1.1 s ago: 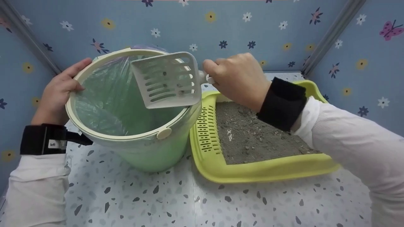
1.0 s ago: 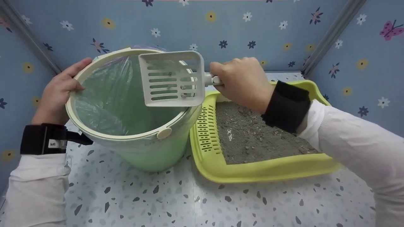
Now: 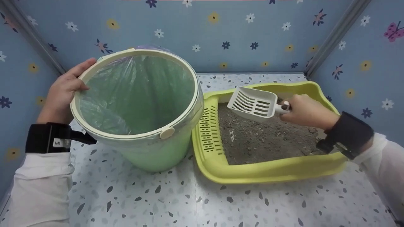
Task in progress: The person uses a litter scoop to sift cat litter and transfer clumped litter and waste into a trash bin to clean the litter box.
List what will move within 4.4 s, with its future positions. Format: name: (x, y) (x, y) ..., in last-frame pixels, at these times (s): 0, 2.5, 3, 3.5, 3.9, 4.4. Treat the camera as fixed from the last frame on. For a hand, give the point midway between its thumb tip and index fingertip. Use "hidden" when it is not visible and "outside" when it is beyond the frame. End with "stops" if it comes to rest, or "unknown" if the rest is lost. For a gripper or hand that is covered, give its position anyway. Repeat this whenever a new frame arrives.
white slotted litter scoop: (254, 104) hidden (301, 119) (299, 118) (292, 113) (285, 107)

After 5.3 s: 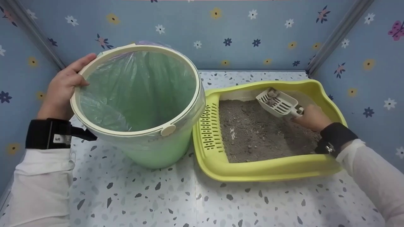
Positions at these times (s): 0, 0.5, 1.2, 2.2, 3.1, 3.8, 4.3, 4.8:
white slotted litter scoop: (278, 103) (274, 103) (278, 92) (284, 87) (272, 102) (271, 103) (273, 94) (264, 74)
bunch of small gray litter clumps: (271, 97) (266, 99) (273, 90) (283, 85) (270, 112) (266, 108) (268, 100) (260, 81)
right hand: (291, 117) (292, 115) (289, 108) (299, 101) (290, 106) (290, 111) (296, 99) (296, 75)

